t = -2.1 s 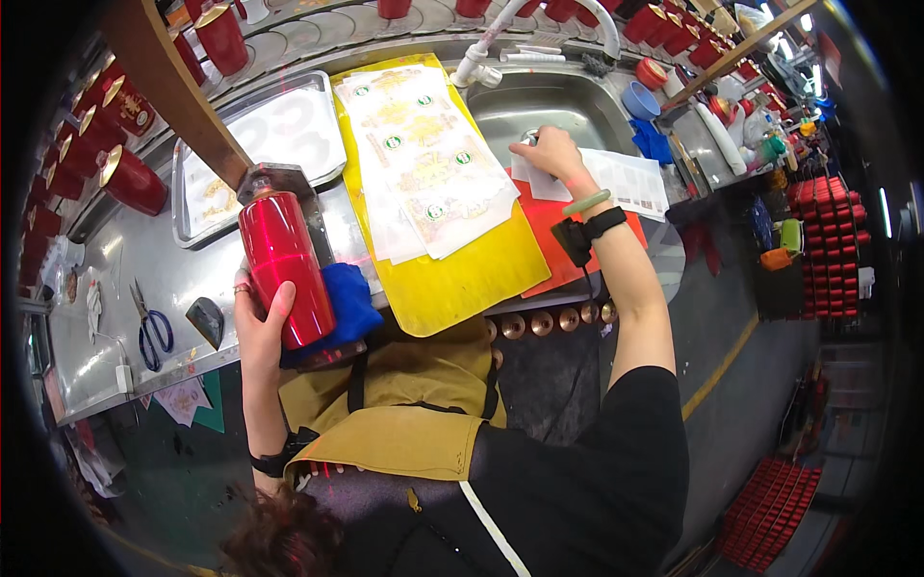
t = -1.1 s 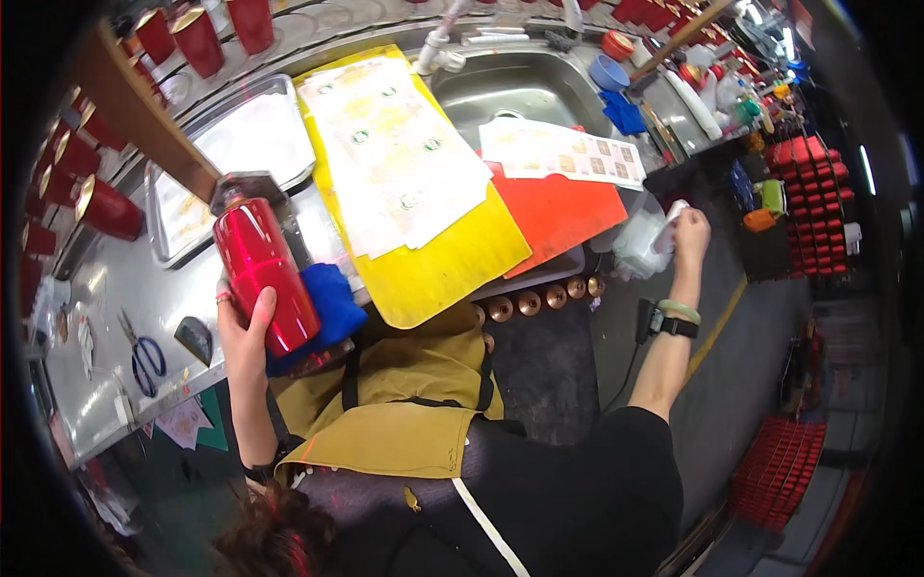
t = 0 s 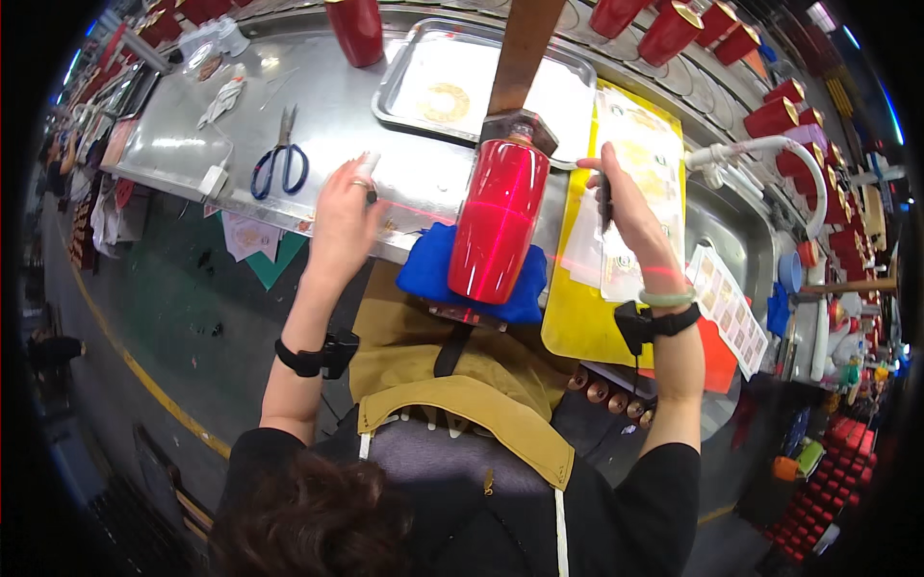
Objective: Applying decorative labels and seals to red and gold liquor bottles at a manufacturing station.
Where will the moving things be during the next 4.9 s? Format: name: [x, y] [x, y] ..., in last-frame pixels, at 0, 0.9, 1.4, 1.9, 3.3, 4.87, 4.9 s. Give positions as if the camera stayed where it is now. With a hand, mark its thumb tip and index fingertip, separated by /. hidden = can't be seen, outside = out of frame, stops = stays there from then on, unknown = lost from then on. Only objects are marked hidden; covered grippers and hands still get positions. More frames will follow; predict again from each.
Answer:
red liquor bottle with gold shoulder: [498, 219] [482, 220] [475, 228] [491, 224] [500, 232] [498, 255] [498, 255]
black ridged scraper: [370, 195] [561, 202] [561, 202] [561, 202] hidden hidden hidden
dark green squeegee card: [605, 202] [684, 202] [699, 213] hidden [567, 183] [570, 198] [570, 198]
large gold character decal with green seal: hidden hidden hidden [688, 243] [501, 222] stops
left hand: [379, 203]/[371, 159] [508, 217]/[473, 126] [495, 227]/[467, 164] [486, 244]/[455, 176] [507, 260]/[479, 190] [504, 270]/[481, 201] [505, 269]/[481, 200]
right hand: [603, 147]/[578, 166] [690, 167]/[683, 156] [702, 184]/[691, 187] [681, 195]/[687, 206] [519, 165]/[541, 155] [516, 179]/[543, 162] [516, 179]/[543, 162]

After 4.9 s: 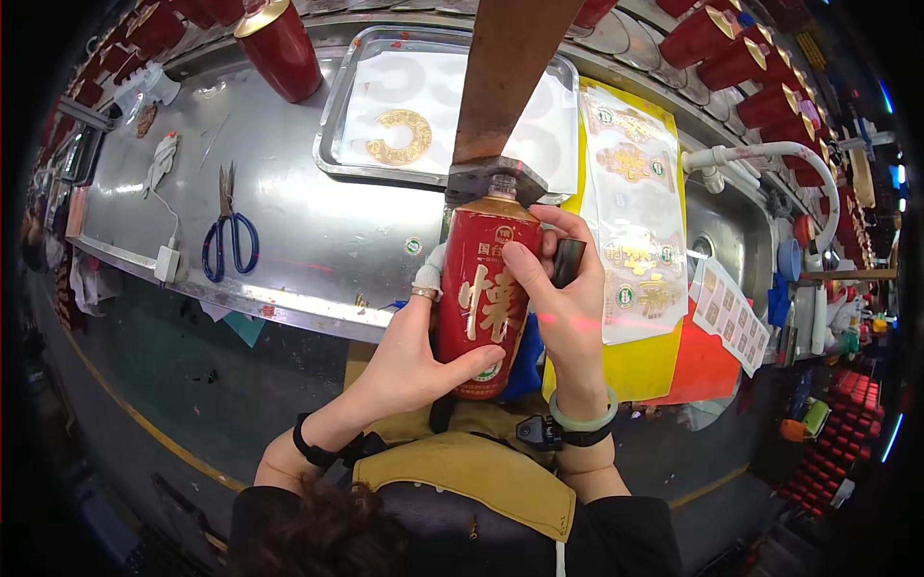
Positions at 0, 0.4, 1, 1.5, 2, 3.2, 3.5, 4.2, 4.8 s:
large gold character decal with green seal: [489, 300] [489, 300] [490, 297] [490, 284] [491, 281] [491, 282] [489, 280] [492, 298] [492, 301]
left hand: [498, 354]/[459, 263] [496, 356]/[461, 265] [495, 350]/[458, 257] [485, 357]/[449, 247] [486, 368]/[448, 249] [456, 344]/[436, 256] [482, 376]/[434, 261] [484, 387]/[434, 270] unknown
right hand: [501, 248]/[530, 213] [499, 248]/[528, 212] [508, 244]/[535, 205] [502, 251]/[538, 196] [497, 251]/[540, 195] [506, 247]/[538, 198] [507, 250]/[538, 197] [497, 270]/[539, 214] [496, 274]/[537, 216]

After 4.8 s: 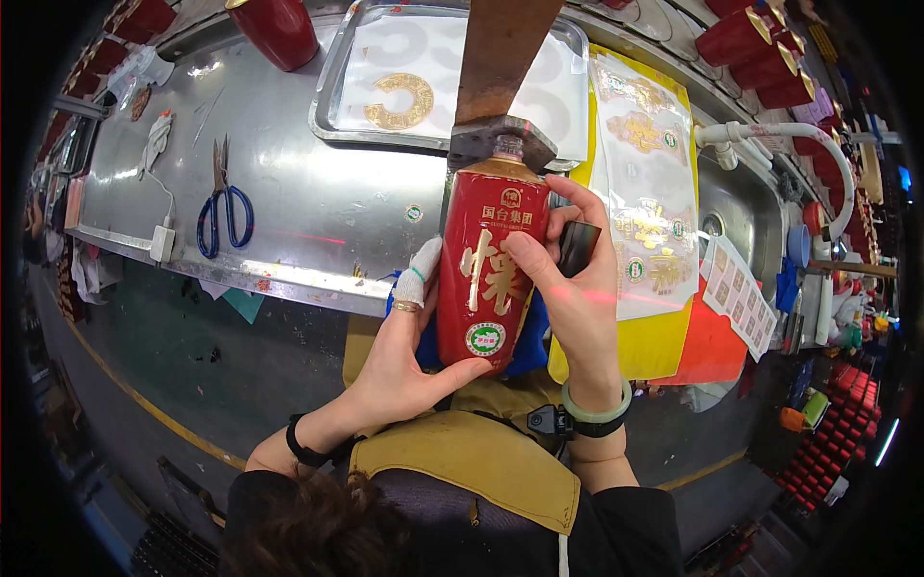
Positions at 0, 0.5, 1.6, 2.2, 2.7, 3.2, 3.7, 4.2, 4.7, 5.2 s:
dark green squeegee card: [576, 247] [576, 246] [522, 215] [484, 343] [586, 230] [557, 294] [543, 321] [505, 317] [498, 250] [497, 237]
large gold character decal with green seal: [497, 271] [494, 271] [497, 267] [499, 250] [497, 258] [496, 242] [514, 247] [527, 229] [516, 294] [512, 275]
right hand: [502, 242]/[545, 181] [502, 240]/[543, 181] [557, 235]/[547, 202] [492, 380]/[469, 380] [588, 208]/[603, 185] [564, 286]/[580, 261] [547, 316]/[562, 296] [495, 315]/[513, 289] [532, 270]/[494, 242] [501, 308]/[453, 304]

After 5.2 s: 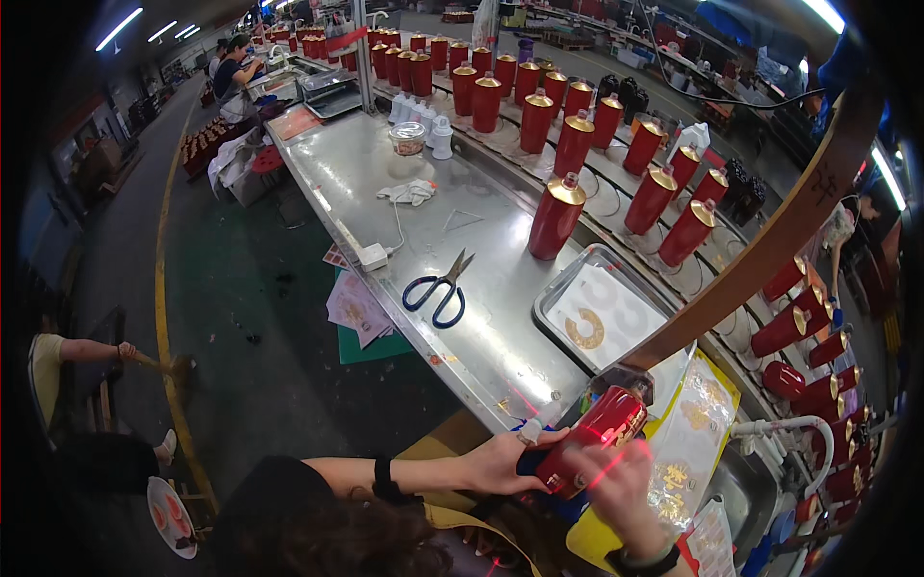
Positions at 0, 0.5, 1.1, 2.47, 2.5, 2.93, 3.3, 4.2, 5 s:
dark green squeegee card: [615, 421] [616, 416] [531, 490] [645, 443] [652, 444] [592, 489] [594, 489] [576, 445] [520, 507]
large gold character decal with green seal: [597, 453] [600, 443] [600, 437] [599, 434] [599, 434] [596, 430] [601, 429] [617, 422] [587, 420]
left hand: [543, 488]/[564, 426] [543, 487]/[559, 419] [530, 478]/[550, 399] [564, 445]/[578, 407] [562, 445]/[575, 407] [528, 508]/[559, 445] [538, 473]/[568, 434] [546, 475]/[566, 413] [527, 469]/[557, 413]
right hand: [590, 461]/[574, 442] [626, 423]/[625, 405] [573, 484]/[562, 472] [643, 448]/[656, 436] [657, 441]/[674, 429] [597, 482]/[612, 480] [600, 486]/[615, 476] [589, 450]/[591, 437] [545, 511]/[540, 509]

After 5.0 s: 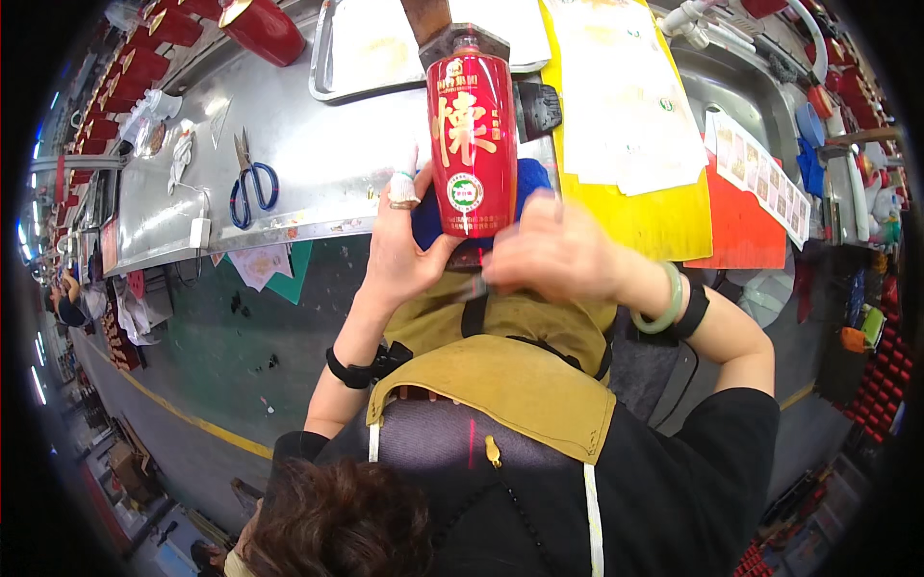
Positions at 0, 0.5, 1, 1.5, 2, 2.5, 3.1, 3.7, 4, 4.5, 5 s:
dark green squeegee card: [476, 284] [460, 58] [485, 84] [603, 166] [645, 166] [719, 114] [681, 98] [608, 76] [545, 66] [537, 89] [544, 100]
large gold character decal with green seal: [462, 130] [484, 131] [481, 132] hidden hidden hidden hidden hidden hidden hidden hidden
small gold square seal decal: hidden hidden hidden hidden hidden [734, 163] [708, 108] [481, 98] [481, 101] [477, 112] [479, 115]
left hand: [462, 231]/[420, 155] [462, 233]/[427, 161] [467, 231]/[404, 151] [486, 221]/[426, 131] [476, 230]/[426, 143] [472, 230]/[423, 144] [488, 228]/[417, 134] [467, 127]/[447, 111] [483, 137]/[460, 110] [484, 151]/[453, 104] [483, 154]/[455, 107]
right hand: [511, 262]/[497, 269] [482, 69]/[472, 45] [506, 97]/[501, 79] [603, 157]/[607, 125] [617, 164]/[632, 165] [707, 128]/[710, 116] [694, 70]/[703, 68] [486, 89]/[496, 87] [484, 67]/[506, 60] [475, 89]/[506, 81] [487, 90]/[513, 88]

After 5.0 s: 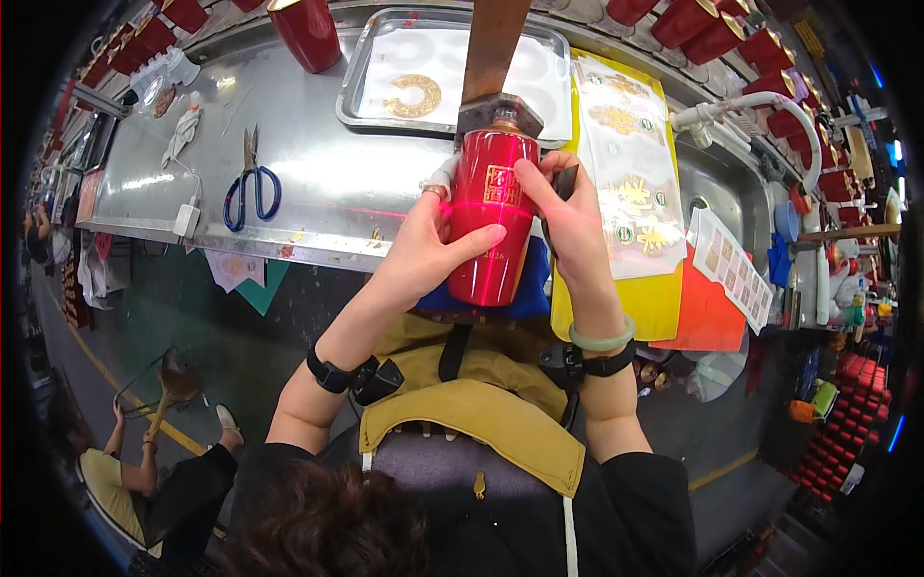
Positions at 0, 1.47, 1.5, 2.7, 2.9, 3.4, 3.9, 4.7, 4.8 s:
red liquor bottle with gold shoulder: [492, 215] [498, 207] [497, 206] [500, 185] [502, 178] [502, 179] [502, 200] [494, 208] [494, 208]
dark green squeegee card: [563, 185] [555, 216] [556, 216] [533, 192] [533, 194] [544, 183] [490, 106] [486, 125] [462, 258]
left hand: [503, 228]/[480, 170] [490, 219]/[475, 172] [489, 218]/[476, 171] [496, 234]/[459, 170] [495, 236]/[460, 167] [496, 235]/[458, 165] [492, 237]/[461, 175] [366, 184]/[410, 150] [365, 183]/[403, 148]
right hand: [516, 165]/[536, 165] [549, 164]/[538, 153] [558, 163]/[541, 149] [536, 172]/[538, 150] [533, 175]/[536, 151] [549, 161]/[543, 144] [535, 164]/[521, 128] [504, 176]/[490, 154] [482, 276]/[461, 273]

